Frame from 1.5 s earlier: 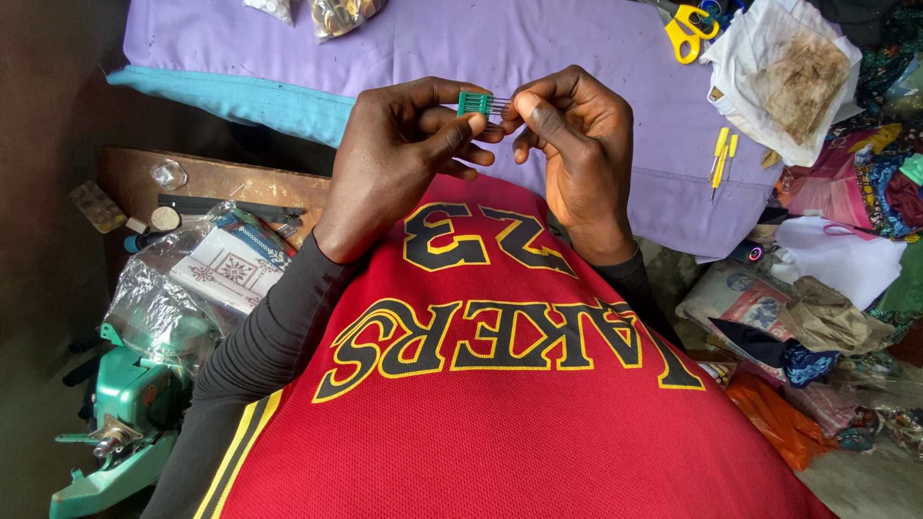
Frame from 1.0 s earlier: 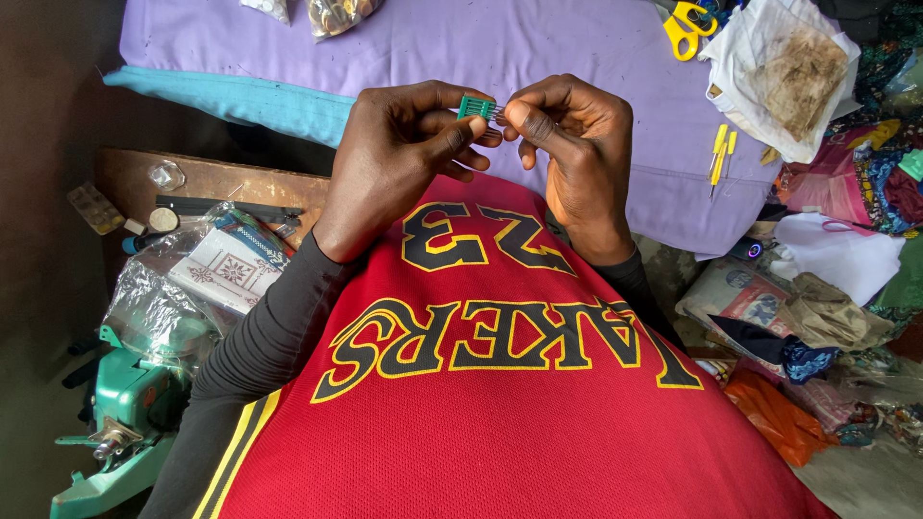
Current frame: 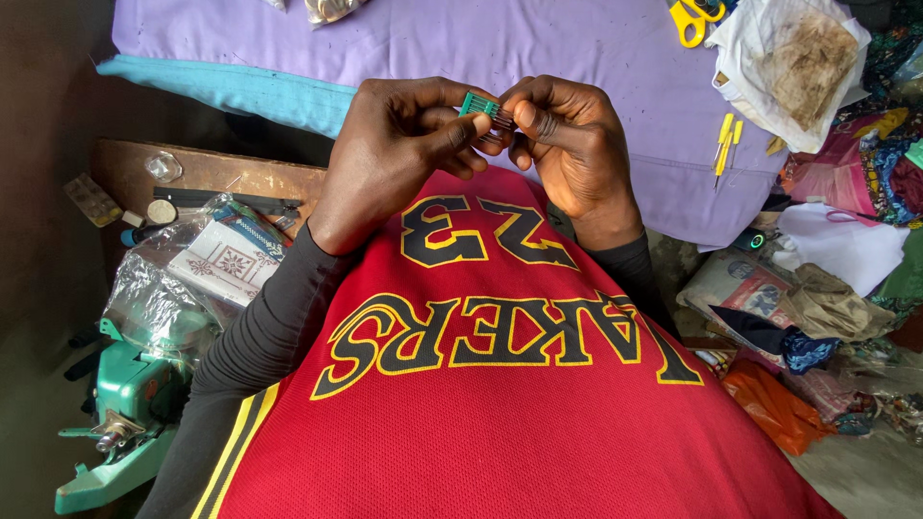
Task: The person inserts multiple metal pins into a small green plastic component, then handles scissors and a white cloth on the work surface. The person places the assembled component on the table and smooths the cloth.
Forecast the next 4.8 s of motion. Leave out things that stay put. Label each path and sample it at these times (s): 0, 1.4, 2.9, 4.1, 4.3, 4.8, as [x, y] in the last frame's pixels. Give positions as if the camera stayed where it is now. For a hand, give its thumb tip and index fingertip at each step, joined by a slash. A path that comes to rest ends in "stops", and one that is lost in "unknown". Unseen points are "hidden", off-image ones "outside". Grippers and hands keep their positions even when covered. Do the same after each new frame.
green plastic holder with metal pins: [482, 108] [471, 91] [448, 73] [491, 109] [493, 109] [491, 119]
left hand: [473, 115]/[489, 102] [471, 97]/[476, 88] [446, 70]/[445, 79] [441, 119]/[495, 106] [473, 113]/[496, 112] [488, 127]/[487, 128]
right hand: [526, 102]/[510, 110] [531, 86]/[508, 99] [493, 124]/[497, 62] [490, 134]/[502, 74] [490, 137]/[501, 76] [505, 124]/[508, 116]

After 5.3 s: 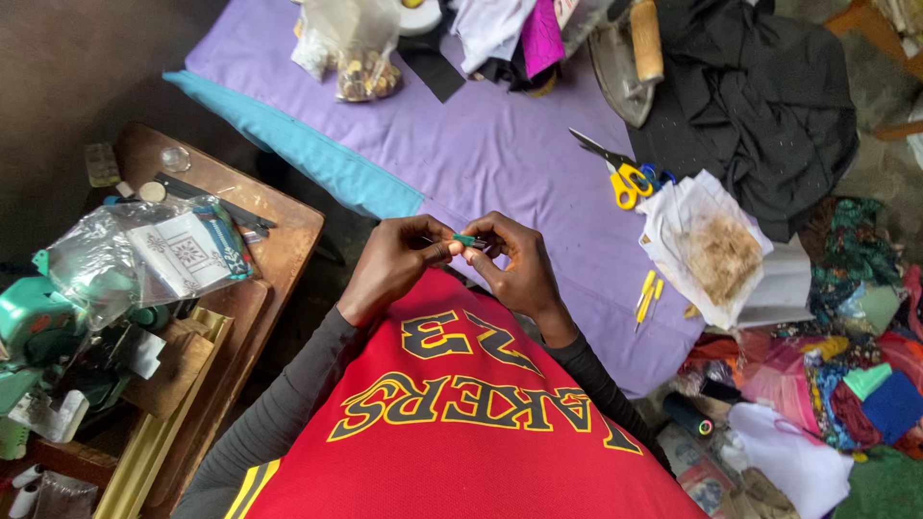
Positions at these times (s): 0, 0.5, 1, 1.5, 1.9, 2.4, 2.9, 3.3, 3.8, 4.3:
green plastic holder with metal pins: [467, 241] [364, 172] [239, 117] [256, 96] [251, 89] [257, 100] [292, 113] [420, 165] [356, 144] [270, 121]
left hand: [458, 242]/[455, 245] [377, 174]/[382, 172] [382, 183]/[383, 173] [377, 162]/[387, 171] [366, 155]/[384, 172] [375, 167]/[379, 157] [386, 177]/[386, 169] [424, 209]/[424, 208] [400, 195]/[404, 202] [363, 192]/[371, 196]
right hand: [469, 253]/[467, 238] [453, 200]/[449, 186] [407, 198]/[406, 165] [404, 188]/[405, 168] [410, 176]/[408, 168] [417, 194]/[417, 160] [399, 202]/[406, 166] [443, 219]/[441, 218] [409, 226]/[420, 187] [371, 206]/[367, 166]

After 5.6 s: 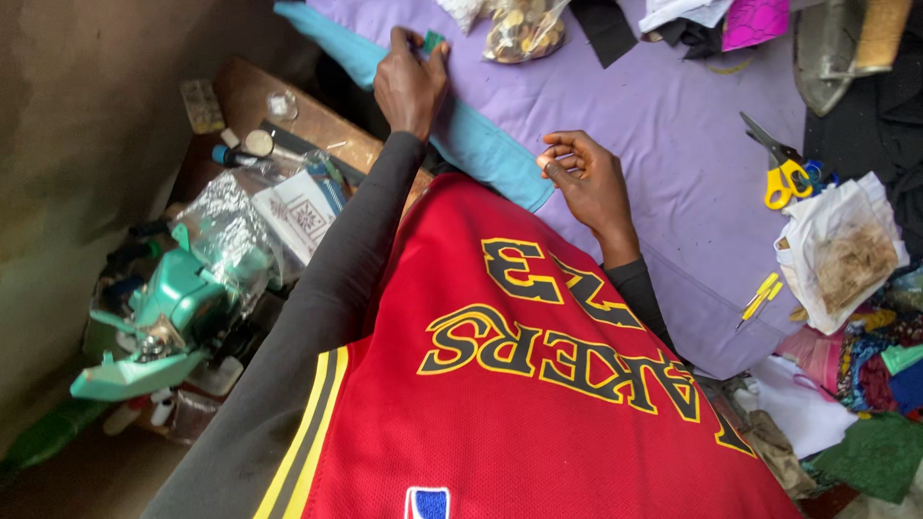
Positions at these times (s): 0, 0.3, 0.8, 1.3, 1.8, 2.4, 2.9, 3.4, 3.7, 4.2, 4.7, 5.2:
green plastic holder with metal pins: [433, 42] [427, 30] [456, 20] stops
yellow-handled scissors: [780, 169] [780, 169] [780, 169] [770, 163] [759, 162] [756, 112] [761, 125] [731, 158] [757, 165] [685, 140] [596, 96] [579, 123]
left hand: [442, 41]/[415, 41] [434, 33]/[413, 36] [493, 90]/[482, 90] [537, 124]/[529, 119] [602, 195]/[578, 203] [562, 119]/[545, 153] [573, 140]/[544, 170] [590, 135]/[592, 132] [527, 31]/[559, 55] outside [512, 49]/[539, 7] outside
right hand: [540, 162]/[543, 141] [538, 160]/[547, 137] [598, 144]/[666, 120] [706, 173]/[732, 160] [618, 152]/[613, 132] [623, 163]/[621, 133] [687, 146]/[665, 155] [573, 178]/[555, 178] [565, 190]/[556, 206] [584, 162]/[581, 186] [517, 178]/[565, 82] [538, 147]/[534, 147]

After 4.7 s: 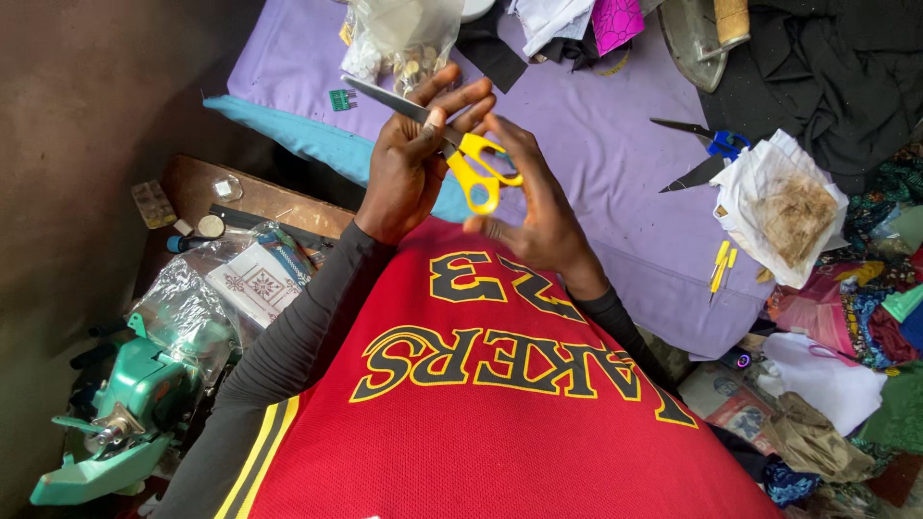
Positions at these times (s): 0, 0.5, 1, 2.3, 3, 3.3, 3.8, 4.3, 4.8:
green plastic holder with metal pins: [342, 99] [342, 99] [342, 99] [342, 99] [389, 115] [409, 119] stops
yellow-handled scissors: [453, 140] [464, 161] [426, 135] [303, 91] [313, 93] [321, 91] [326, 83] stops
blue-handled scissors: [720, 140] [720, 140] [720, 140] [720, 140] [720, 140] [720, 140] [730, 126] [656, 111] [516, 153]
left hand: [439, 107]/[456, 69] [361, 77]/[410, 57] [415, 112]/[426, 96] [319, 110]/[303, 96] [328, 110]/[312, 102] [328, 107]/[321, 105] [409, 137]/[406, 135] [505, 159]/[503, 144] [495, 162]/[496, 156]
right hand: [466, 214]/[486, 125] [484, 183]/[482, 184] [466, 178]/[468, 161] [402, 179]/[374, 121] [405, 160]/[383, 117] [459, 159]/[461, 115] [672, 154]/[704, 108] [616, 116]/[621, 111] [496, 157]/[483, 137]

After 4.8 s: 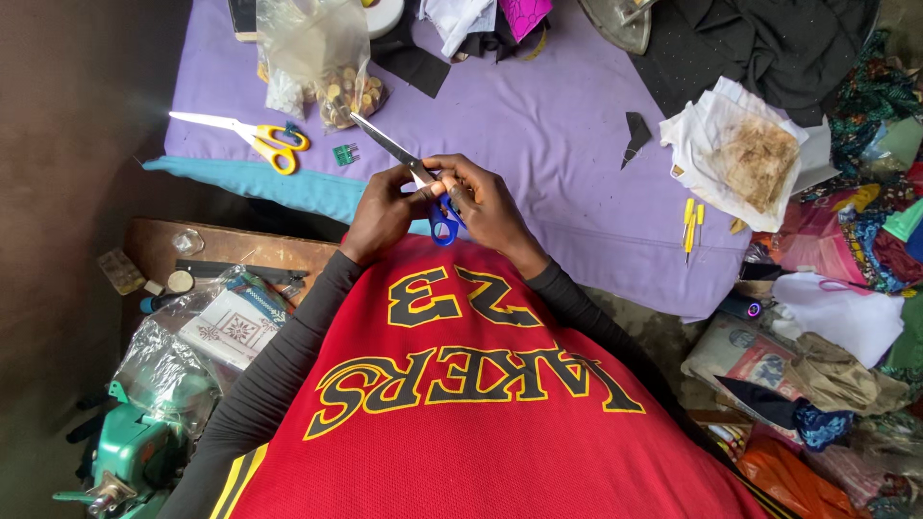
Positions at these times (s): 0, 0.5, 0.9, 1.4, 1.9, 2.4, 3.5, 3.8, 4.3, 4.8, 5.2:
blue-handled scissors: [431, 190] [438, 165] [397, 147] [415, 162] [393, 181] [371, 194] [241, 134] [234, 136] [260, 140] [297, 134] [297, 134]
white cloth piece: [459, 17] [459, 17] [459, 17] [459, 17] [459, 17] [459, 17] [459, 17] [459, 17] [459, 17] [459, 17] outside
left hand: [441, 185]/[443, 177] [437, 179]/[439, 182] [421, 130]/[428, 101] [442, 172]/[439, 124] [366, 138]/[372, 113] [317, 131]/[345, 118] [251, 122]/[246, 123] [252, 131]/[258, 134] [277, 125]/[248, 136] [276, 134]/[253, 138] [361, 136]/[355, 135]
right hand: [442, 179]/[426, 162] [498, 171]/[491, 151] [429, 197]/[418, 139] [435, 189]/[442, 160] [423, 205]/[426, 191] [414, 212]/[415, 197] [447, 172]/[446, 161] [450, 169]/[448, 157] [446, 168]/[446, 157] [468, 165]/[475, 150] [474, 29]/outside

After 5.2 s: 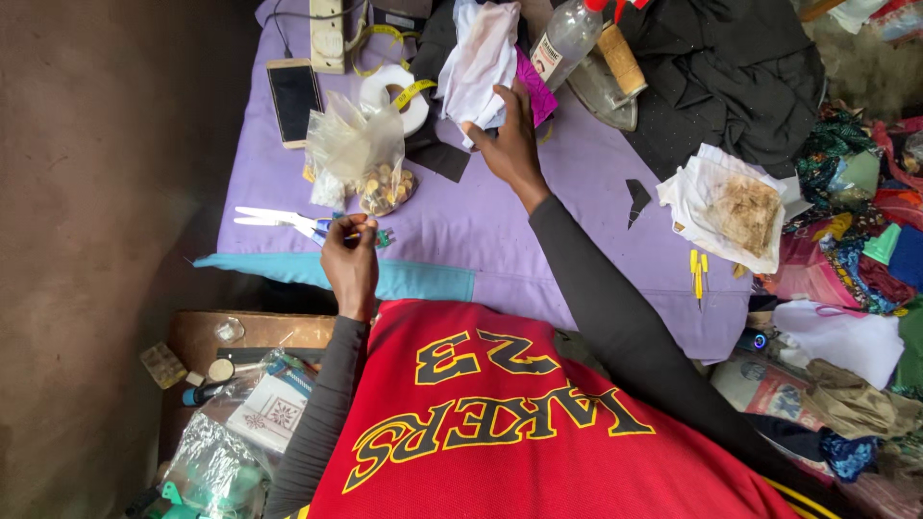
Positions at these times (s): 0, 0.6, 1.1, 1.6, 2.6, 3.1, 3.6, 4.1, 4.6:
white cloth piece: [480, 69] [516, 273] [583, 261] [577, 293] [533, 262] [504, 254] [542, 294] [560, 288] [592, 280]
thin white fabric strip: hidden [477, 233] [570, 261] [456, 271] [443, 270] stops
left hand: [371, 223]/[365, 222] [459, 236]/[473, 231] [476, 242]/[483, 226] [402, 255]/[408, 249] [469, 246]/[469, 249] [452, 271]/[447, 260] [472, 268]/[476, 292] [470, 239]/[484, 236] [512, 230]/[509, 230]
right hand: [464, 123]/[496, 81] [537, 255]/[536, 259] [586, 277]/[597, 267] [586, 277]/[584, 271] [572, 261]/[587, 263] [517, 285]/[516, 297] [559, 285]/[542, 286] [579, 283]/[569, 267] [609, 262]/[622, 242]

